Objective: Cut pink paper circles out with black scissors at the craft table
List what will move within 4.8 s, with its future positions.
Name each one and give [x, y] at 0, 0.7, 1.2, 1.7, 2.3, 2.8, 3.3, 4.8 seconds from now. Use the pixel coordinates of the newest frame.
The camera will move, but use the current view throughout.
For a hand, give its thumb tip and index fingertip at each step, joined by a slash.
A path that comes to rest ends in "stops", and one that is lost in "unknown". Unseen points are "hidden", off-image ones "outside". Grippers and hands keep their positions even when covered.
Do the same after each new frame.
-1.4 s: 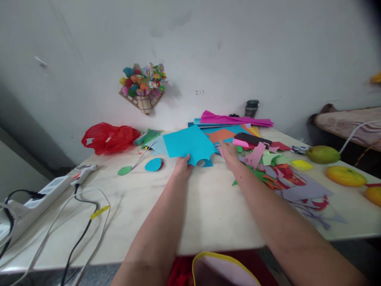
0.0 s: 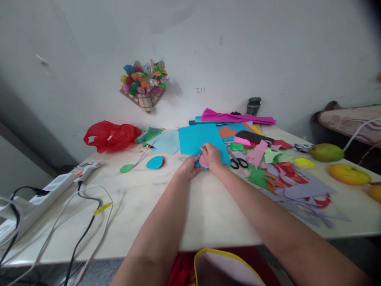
blue paper sheet: [201, 141] [205, 150] [202, 141] [205, 141] [209, 143] stops
pink paper circle: [203, 161] [202, 161] [195, 154] [196, 152] stops
left hand: [201, 155]/[203, 155] [204, 161]/[199, 159] [194, 152]/[192, 152] [196, 150]/[194, 153] [192, 147]/[194, 151] [192, 147]/[194, 150] [192, 148]/[195, 150] [199, 151]/[193, 157]
right hand: [201, 148]/[201, 149] [201, 147]/[199, 150] [201, 145]/[205, 157] [196, 150]/[199, 154] [197, 150]/[203, 154] stops

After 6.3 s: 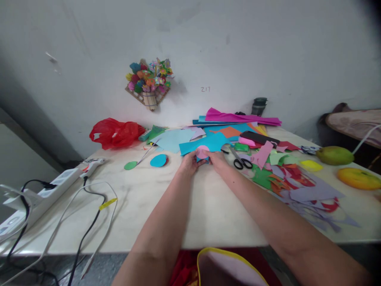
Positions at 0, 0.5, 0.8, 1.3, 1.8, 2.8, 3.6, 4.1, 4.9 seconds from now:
blue paper sheet: [213, 142] [213, 142] [213, 142] [205, 139] [203, 139] [200, 137] stops
pink paper circle: [202, 152] [202, 152] [202, 152] [198, 151] [196, 151] [193, 149] stops
black scissors: [240, 160] [240, 160] [240, 160] [241, 161] [241, 162] [236, 144] [224, 156] [219, 156] [210, 155]
left hand: [199, 149]/[199, 149] [202, 152]/[199, 153] [202, 151]/[195, 155] [197, 149]/[193, 153] [197, 149]/[190, 153] [193, 148]/[188, 152] [191, 147]/[188, 151] stops
right hand: [203, 151]/[209, 155] [202, 152]/[209, 155] [203, 151]/[209, 154] [212, 148]/[214, 155] [239, 162]/[241, 160] [228, 141]/[228, 142] [221, 161]/[222, 162] unknown

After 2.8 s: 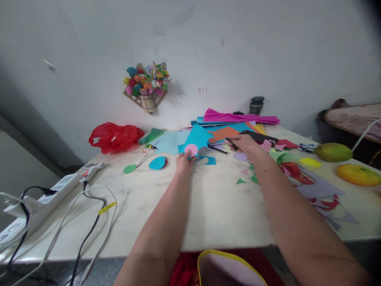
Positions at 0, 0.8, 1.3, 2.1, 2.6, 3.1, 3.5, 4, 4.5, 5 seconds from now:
black scissors: [233, 144] [221, 157] [216, 156] [208, 156] [207, 156] stops
right hand: [225, 141]/[226, 142] [218, 162]/[220, 163] unknown

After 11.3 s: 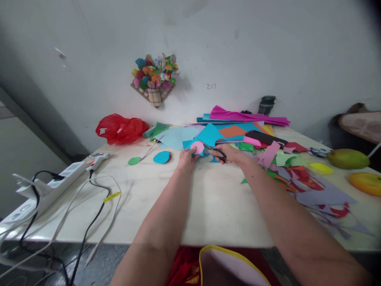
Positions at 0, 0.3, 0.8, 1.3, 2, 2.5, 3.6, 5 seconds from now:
blue paper sheet: [209, 137] [209, 137] [209, 137] [211, 138] [211, 140] [210, 140] [211, 144] [211, 144]
black scissors: [217, 153] [217, 153] [218, 153] [219, 153] [219, 154] [218, 154] [231, 156] [219, 154]
right hand: [207, 154]/[216, 156] [207, 154]/[218, 155] [207, 154]/[218, 155] [210, 154]/[218, 156] [208, 155]/[219, 155] [207, 155]/[218, 156] [224, 157]/[227, 162] [210, 153]/[215, 158]

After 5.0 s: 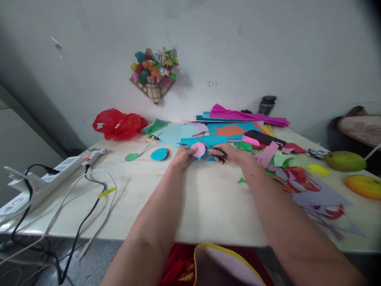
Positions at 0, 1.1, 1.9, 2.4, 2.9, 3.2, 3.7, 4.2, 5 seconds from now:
black scissors: [217, 153] [217, 152] [218, 153] [219, 154] [221, 154] [222, 155] [229, 153] [230, 152] [231, 160]
right hand: [208, 151]/[213, 156] [209, 152]/[218, 156] [210, 156]/[219, 157] [212, 158]/[218, 158] [214, 159]/[219, 159] [214, 159]/[218, 159] [222, 154]/[224, 158] [227, 154]/[231, 157] [216, 144]/[219, 149]

